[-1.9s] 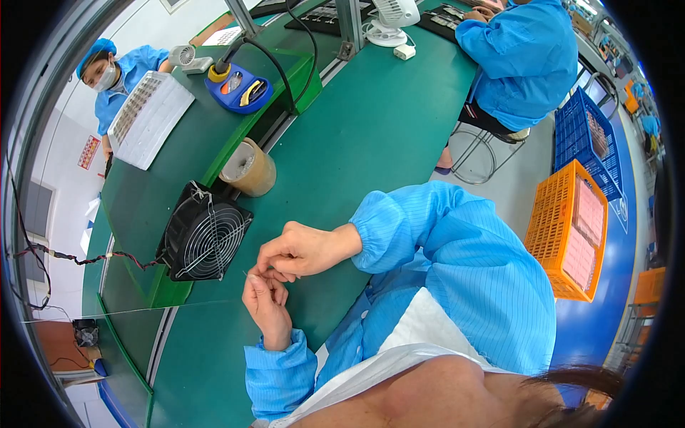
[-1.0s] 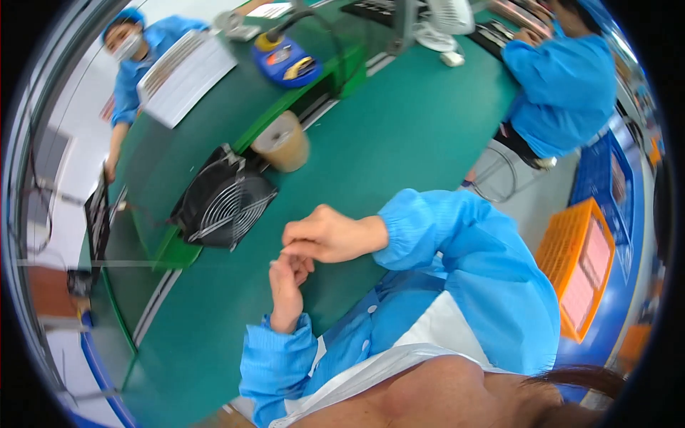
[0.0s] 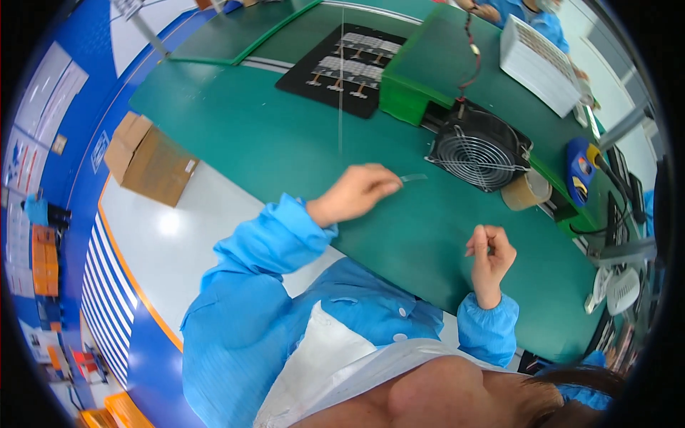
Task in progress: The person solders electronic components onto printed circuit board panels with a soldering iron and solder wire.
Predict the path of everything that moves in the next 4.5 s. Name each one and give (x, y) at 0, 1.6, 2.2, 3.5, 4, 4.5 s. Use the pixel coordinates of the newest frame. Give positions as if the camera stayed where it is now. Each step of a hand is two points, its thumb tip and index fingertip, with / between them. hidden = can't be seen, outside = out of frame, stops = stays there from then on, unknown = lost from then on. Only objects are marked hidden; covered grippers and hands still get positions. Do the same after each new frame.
black tray of circuit boards: (342, 68) (273, 119) (342, 229) (422, 237) stops
soldering iron: (603, 164) (603, 164) hidden hidden (607, 185) (527, 242)
solder wire: (345, 160) hidden (235, 149) (303, 133) (300, 127) (302, 134)
left hand: (390, 186)/(395, 182) (201, 127)/(208, 123) (255, 159)/(270, 156) (319, 132)/(335, 136) (304, 124)/(329, 133) (307, 134)/(323, 134)
right hand: (477, 229)/(476, 235) (444, 234)/(446, 234) (439, 276)/(449, 256) (606, 148)/(596, 149) (605, 176)/(603, 167) (522, 227)/(535, 212)

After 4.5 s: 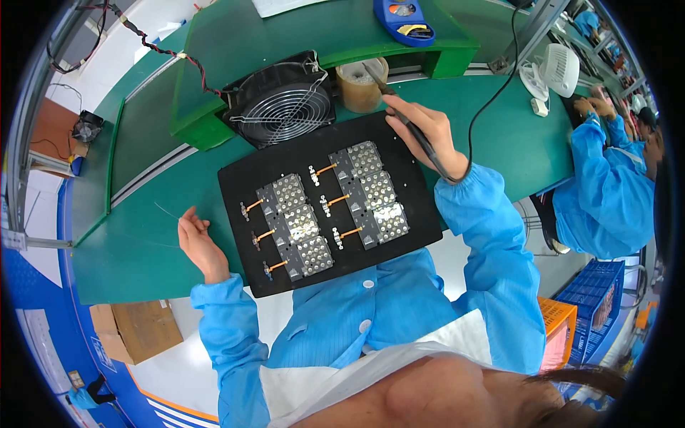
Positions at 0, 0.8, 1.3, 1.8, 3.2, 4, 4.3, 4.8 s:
soldering iron: (410, 126) (415, 131) (412, 130) (409, 129) (413, 131) (315, 185) (311, 194) (307, 196)
solder wire: (178, 220) (175, 236) (175, 236) (177, 231) (204, 216) (235, 229) (241, 232) (242, 231)
left hand: (180, 218)/(191, 205) (182, 221)/(190, 211) (184, 222)/(198, 222) (187, 221)/(197, 211) (204, 220)/(204, 220) (228, 238)/(226, 234) (236, 240)/(233, 237) (238, 239)/(234, 236)

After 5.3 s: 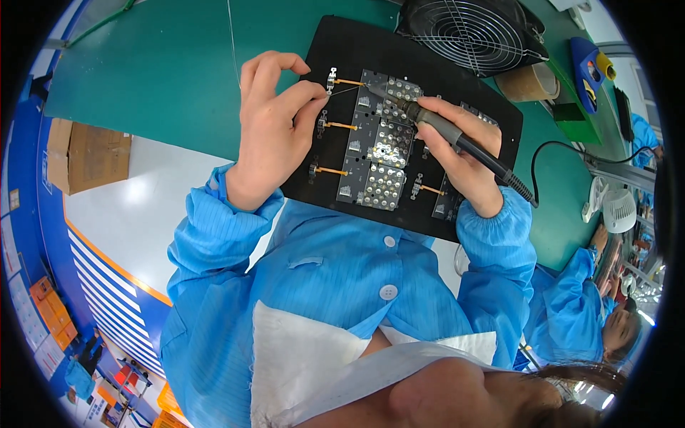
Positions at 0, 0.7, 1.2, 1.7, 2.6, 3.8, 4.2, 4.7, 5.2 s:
soldering iron: (452, 134) (451, 129) (452, 127) (454, 127) (456, 127) (559, 165) (530, 169) (533, 163) (538, 162)
solder wire: (329, 95) (339, 68) (355, 70) (354, 70) (351, 71) (301, 73) (273, 64) (265, 62) (262, 61)
left hand: (313, 100)/(317, 93) (340, 81)/(339, 71) (350, 83)/(350, 74) unknown
right hand: (422, 129)/(421, 102) (424, 126)/(423, 99) (424, 126)/(424, 100) (424, 126)/(425, 100) (425, 125)/(426, 101) (551, 139)/(570, 130) (527, 139)/(552, 134) (528, 137)/(555, 133) (530, 137)/(559, 136)

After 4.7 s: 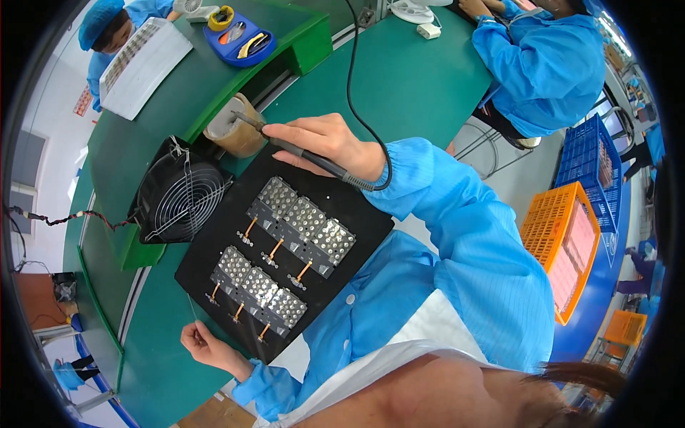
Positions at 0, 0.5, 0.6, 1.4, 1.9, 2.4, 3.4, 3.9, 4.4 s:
soldering iron: (305, 155) (304, 150) (304, 149) (323, 169) (361, 167) (316, 224) (281, 284) stops
solder wire: (196, 318) (195, 319) (194, 318) (187, 328) (193, 337) (191, 346) (239, 328) (241, 328) (240, 319)
left hand: (196, 324)/(199, 327) (196, 325)/(197, 327) (194, 325)/(196, 327) (189, 333)/(192, 335) (193, 341)/(194, 342) (193, 350)/(193, 350) (236, 335)/(232, 334) (237, 335)/(233, 335) (237, 325)/(233, 324)
right hand: (282, 153)/(268, 131) (280, 152)/(270, 128) (281, 151)/(271, 127) (301, 165)/(285, 148) (325, 195)/(313, 163) (288, 262)/(273, 241) (275, 296)/(255, 288) stops

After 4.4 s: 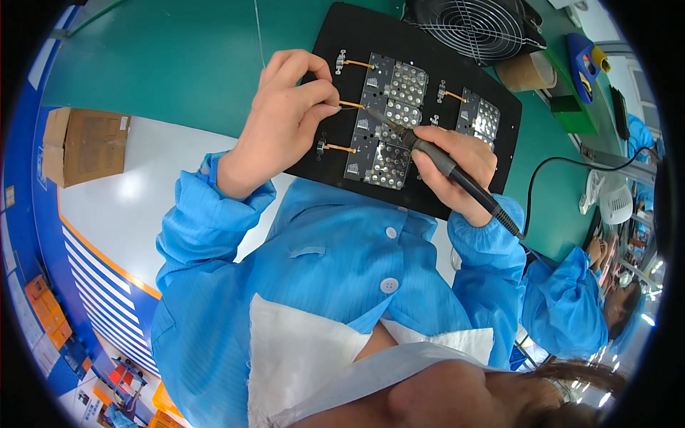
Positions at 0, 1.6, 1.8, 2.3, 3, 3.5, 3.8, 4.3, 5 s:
soldering iron: (441, 160) (444, 156) (445, 155) (448, 153) (448, 154) (448, 155) (448, 155) (450, 155) (568, 154)
solder wire: (339, 108) (345, 92) (346, 92) (347, 91) (346, 90) (347, 91) (347, 91) (348, 92) (309, 112)
left hand: (323, 106)/(326, 101) (346, 104)/(345, 96) (347, 104)/(346, 96) (347, 103)/(346, 95) (347, 102)/(346, 95) (348, 103)/(346, 95) (348, 103)/(346, 96) (349, 104)/(346, 96) (296, 109)/(294, 113)

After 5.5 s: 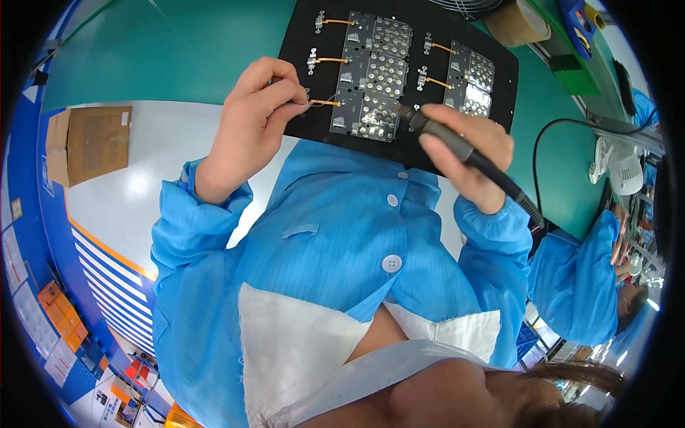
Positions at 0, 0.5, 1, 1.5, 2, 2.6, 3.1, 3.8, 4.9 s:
soldering iron: (460, 147) (432, 149) (428, 150) (429, 146) (432, 146) (432, 146) (433, 147) (462, 151) (523, 140)
solder wire: (308, 105) (314, 115) (319, 109) (318, 97) (328, 93) (328, 93) (328, 92) (324, 89) (467, 120)
left hand: (292, 104)/(297, 100) (299, 114)/(300, 110) (307, 106)/(307, 103) (320, 103)/(319, 95) (324, 102)/(321, 96) (321, 100)/(320, 96) (321, 100)/(320, 96) (318, 99)/(319, 91) (443, 109)/(465, 102)
right hand: (427, 138)/(432, 109) (399, 146)/(401, 119) (400, 148)/(399, 120) (402, 147)/(400, 116) (401, 145)/(400, 117) (400, 145)/(400, 115) (401, 146)/(401, 116) (427, 146)/(431, 114) (490, 139)/(510, 95)

